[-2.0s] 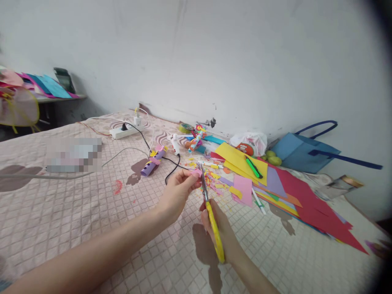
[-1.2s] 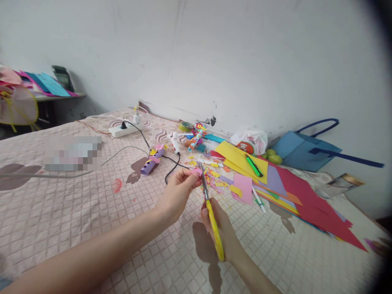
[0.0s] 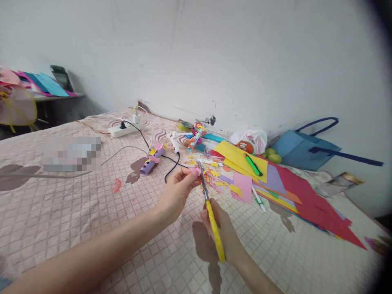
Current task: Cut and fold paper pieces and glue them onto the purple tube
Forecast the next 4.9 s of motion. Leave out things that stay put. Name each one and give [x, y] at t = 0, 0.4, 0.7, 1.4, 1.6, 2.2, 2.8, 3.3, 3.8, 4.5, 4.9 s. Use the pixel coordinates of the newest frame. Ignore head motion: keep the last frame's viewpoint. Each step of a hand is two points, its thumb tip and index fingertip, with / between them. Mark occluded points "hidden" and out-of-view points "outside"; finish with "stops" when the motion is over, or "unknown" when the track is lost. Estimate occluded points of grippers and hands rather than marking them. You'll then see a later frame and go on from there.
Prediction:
scissors with yellow and red handles: [209, 207] [209, 208] [209, 208] [208, 210] [208, 210] [233, 189] [245, 194] stops
small pink paper piece: [196, 171] [195, 172] [195, 171] [192, 170] [192, 170] [195, 180] [209, 200] [209, 203] [209, 204] [208, 205] [205, 209]
left hand: [199, 172]/[198, 176] [199, 170]/[197, 174] [199, 170]/[197, 173] [197, 169]/[194, 172] [196, 168]/[194, 172] [201, 178]/[197, 181] [212, 197]/[206, 200] [212, 200]/[210, 203] [215, 210]/[209, 204] [212, 202]/[207, 204] [207, 202]/[202, 206]
right hand: [198, 211]/[206, 217] [199, 212]/[207, 218] [198, 212]/[206, 218] [197, 213]/[205, 220] [198, 213]/[207, 221] [233, 194]/[239, 195] [217, 197]/[212, 204] [214, 200]/[211, 205] [211, 200]/[212, 208] [211, 200]/[211, 207] [208, 205]/[211, 203]

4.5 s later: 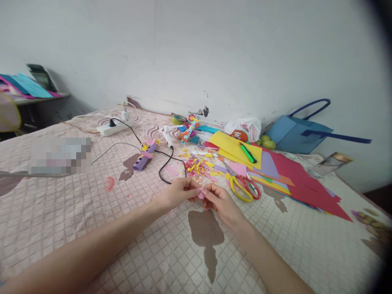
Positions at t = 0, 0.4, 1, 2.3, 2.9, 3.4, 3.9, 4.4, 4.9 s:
small pink paper piece: [201, 194] [199, 198] [199, 200] [192, 198] [191, 200] [188, 206] [188, 209] stops
left hand: [204, 191]/[200, 194] [200, 192]/[195, 196] [99, 157]/[89, 149] [189, 192]/[187, 194] [195, 193]/[191, 195] [191, 205]/[191, 198] [188, 211]/[189, 205] [177, 220]/[188, 219] [176, 224]/[189, 219]
right hand: [204, 190]/[204, 197] [201, 194]/[204, 192] [200, 195]/[202, 196] [195, 195]/[197, 193] [196, 197]/[197, 193] [194, 207]/[190, 209] [191, 213]/[189, 215] stops

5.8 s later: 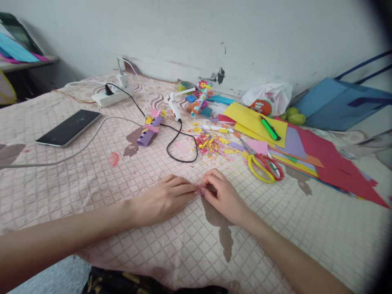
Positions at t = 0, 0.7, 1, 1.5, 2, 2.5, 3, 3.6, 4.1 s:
left hand: [189, 204]/[200, 200] [189, 204]/[198, 201] [189, 203]/[198, 202] [189, 205]/[200, 200] [188, 205]/[201, 198] [188, 204]/[202, 199] [188, 205]/[201, 198] [187, 205]/[202, 200] [188, 194]/[202, 193]
right hand: [207, 189]/[205, 192] [206, 188]/[205, 191] [205, 189]/[204, 191] [205, 189]/[204, 192] [208, 186]/[205, 186] stops

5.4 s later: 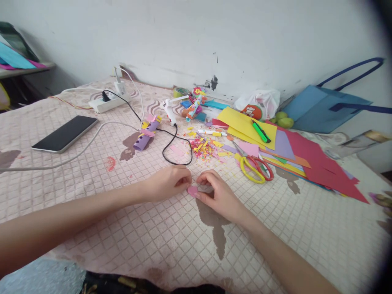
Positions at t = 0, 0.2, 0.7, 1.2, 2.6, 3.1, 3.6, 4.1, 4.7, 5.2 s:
left hand: [189, 184]/[190, 187] [189, 183]/[188, 188] [189, 189]/[195, 190] [191, 187]/[197, 195] [192, 189]/[194, 193] [190, 189]/[193, 192] [191, 187]/[193, 193] [190, 187]/[190, 191] stops
right hand: [197, 195]/[197, 185] [200, 195]/[194, 188] [204, 191]/[196, 194] [202, 192]/[196, 195] [202, 194]/[197, 195] [202, 193]/[197, 195] [202, 193]/[195, 195] [201, 193]/[195, 195] [201, 192]/[195, 195] [199, 191]/[195, 191]

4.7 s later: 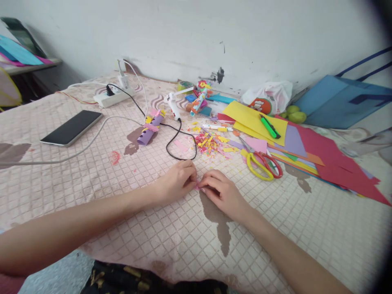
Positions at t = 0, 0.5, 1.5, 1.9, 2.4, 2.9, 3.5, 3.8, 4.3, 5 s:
right hand: [206, 188]/[199, 191] [203, 187]/[200, 186] [204, 186]/[202, 186] [203, 185]/[201, 186] [206, 191]/[198, 193] [205, 193]/[196, 195] [205, 197]/[197, 200] [205, 197]/[197, 200] [205, 198]/[197, 201] [204, 186]/[200, 185]

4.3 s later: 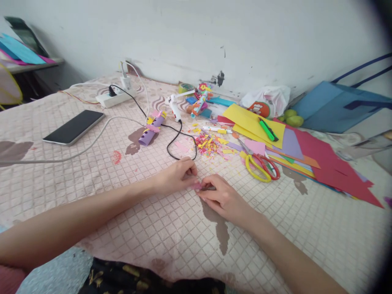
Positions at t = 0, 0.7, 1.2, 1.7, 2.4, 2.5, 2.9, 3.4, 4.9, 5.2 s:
right hand: [205, 198]/[196, 201] [204, 186]/[200, 185] [202, 185]/[201, 187] [202, 184]/[201, 186] [201, 183]/[200, 186] [201, 183]/[200, 185] [202, 185]/[199, 183] [203, 184]/[200, 184] [204, 182]/[201, 181] [201, 186]/[201, 183]

